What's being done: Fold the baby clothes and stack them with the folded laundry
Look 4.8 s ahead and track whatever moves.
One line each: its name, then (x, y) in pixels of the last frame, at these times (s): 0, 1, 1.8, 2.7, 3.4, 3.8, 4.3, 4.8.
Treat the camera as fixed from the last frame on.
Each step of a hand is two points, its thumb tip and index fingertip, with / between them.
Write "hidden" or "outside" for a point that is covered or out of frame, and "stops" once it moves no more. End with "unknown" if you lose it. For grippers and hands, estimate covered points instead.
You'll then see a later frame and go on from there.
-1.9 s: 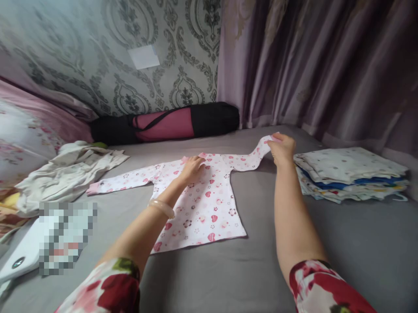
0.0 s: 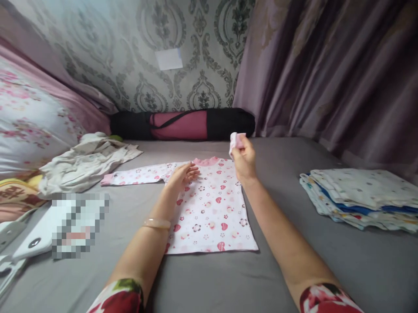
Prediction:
left hand: (192, 161)/(195, 166) (185, 160)/(179, 150) (182, 168)/(183, 162) (189, 167)/(190, 163) (188, 173)/(192, 166) (188, 172)/(191, 170) (181, 172)/(185, 163) (165, 163)/(168, 156)
right hand: (225, 150)/(228, 134) (249, 152)/(246, 150) (227, 172)/(229, 163) (230, 163)/(232, 157) (218, 167)/(227, 160) (193, 173)/(195, 165) (193, 174)/(196, 166) (178, 176)/(181, 167)

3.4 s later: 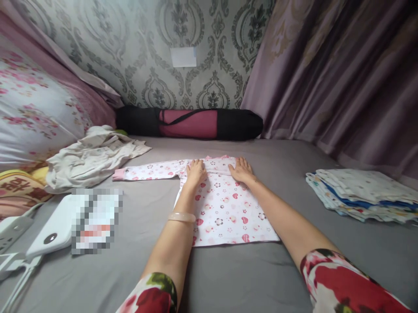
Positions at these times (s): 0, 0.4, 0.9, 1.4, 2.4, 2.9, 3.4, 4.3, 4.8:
left hand: (202, 170)/(205, 163) (202, 169)/(204, 167) (195, 169)/(198, 160) (181, 158)/(182, 153) (129, 164)/(126, 163) (128, 172)/(119, 172) (120, 146)/(118, 146) (164, 129)/(162, 131) (204, 131)/(209, 134)
right hand: (230, 165)/(238, 158) (208, 170)/(207, 162) (207, 171)/(208, 163) (193, 172)/(193, 164) (183, 173)/(188, 163) (182, 174)/(184, 165) (182, 172)/(184, 166) (186, 163)/(188, 158) (236, 154)/(220, 158)

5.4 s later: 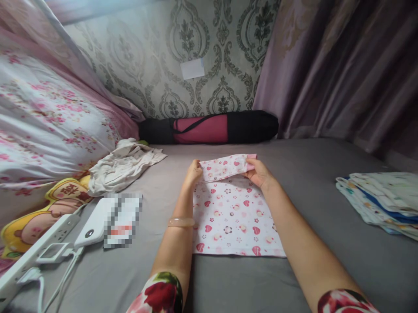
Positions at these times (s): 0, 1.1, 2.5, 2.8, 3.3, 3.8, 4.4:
left hand: (200, 170)/(201, 162) (216, 167)/(216, 161) (218, 172)/(211, 167) (218, 172)/(212, 166) (214, 171)/(206, 166) (214, 172)/(206, 166) (205, 188)/(199, 175)
right hand: (244, 163)/(242, 158) (235, 169)/(234, 160) (233, 173)/(237, 165) (233, 172)/(237, 164) (243, 170)/(248, 163) (247, 170)/(253, 164) (255, 197)/(256, 181)

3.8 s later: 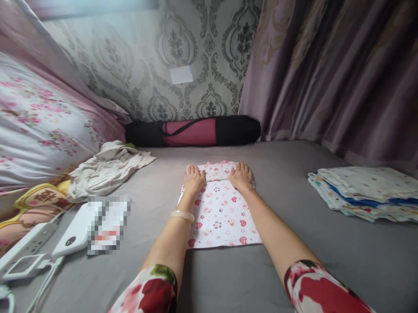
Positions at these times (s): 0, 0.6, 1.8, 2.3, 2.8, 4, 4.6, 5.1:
white and pink patterned baby shirt: (220, 203) (220, 203) (219, 205) (218, 192) (217, 181) (217, 177) stops
left hand: (203, 172)/(196, 167) (195, 188)/(189, 176) (170, 241)/(181, 236) (177, 193)/(178, 194) (182, 172)/(185, 169) (186, 166)/(183, 166) (188, 173)/(181, 172) (212, 170)/(207, 163)
right hand: (234, 169)/(239, 164) (242, 193)/(243, 179) (274, 237)/(261, 234) (263, 194)/(260, 197) (247, 169)/(247, 168) (244, 164)/(247, 167) (248, 165)/(249, 167) (220, 169)/(220, 162)

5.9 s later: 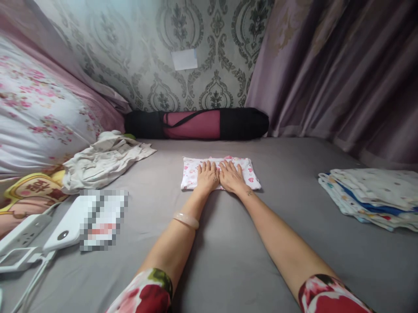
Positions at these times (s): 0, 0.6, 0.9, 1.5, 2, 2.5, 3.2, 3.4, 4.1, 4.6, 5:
right hand: (221, 171)/(220, 164) (218, 171)/(216, 163) (219, 170)/(217, 162) (225, 170)/(224, 162) (230, 165)/(231, 157) unknown

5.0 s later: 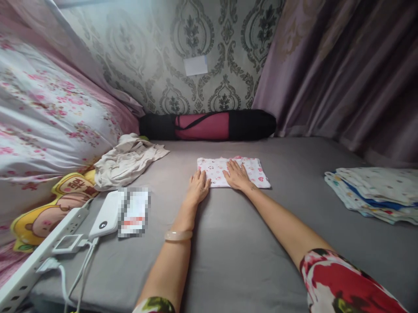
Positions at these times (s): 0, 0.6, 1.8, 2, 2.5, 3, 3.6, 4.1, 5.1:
white and pink patterned baby shirt: (231, 173) (231, 173) (231, 173) (231, 173) (231, 173) (231, 173) (231, 173) (235, 173) (242, 188)
left hand: (209, 180)/(205, 171) (208, 179)/(206, 172) (195, 174)/(196, 169) (193, 171)/(193, 168) (196, 171)/(195, 167) (206, 170)/(208, 164) (207, 164)/(210, 163) (208, 164)/(210, 163) (201, 193)/(212, 189)

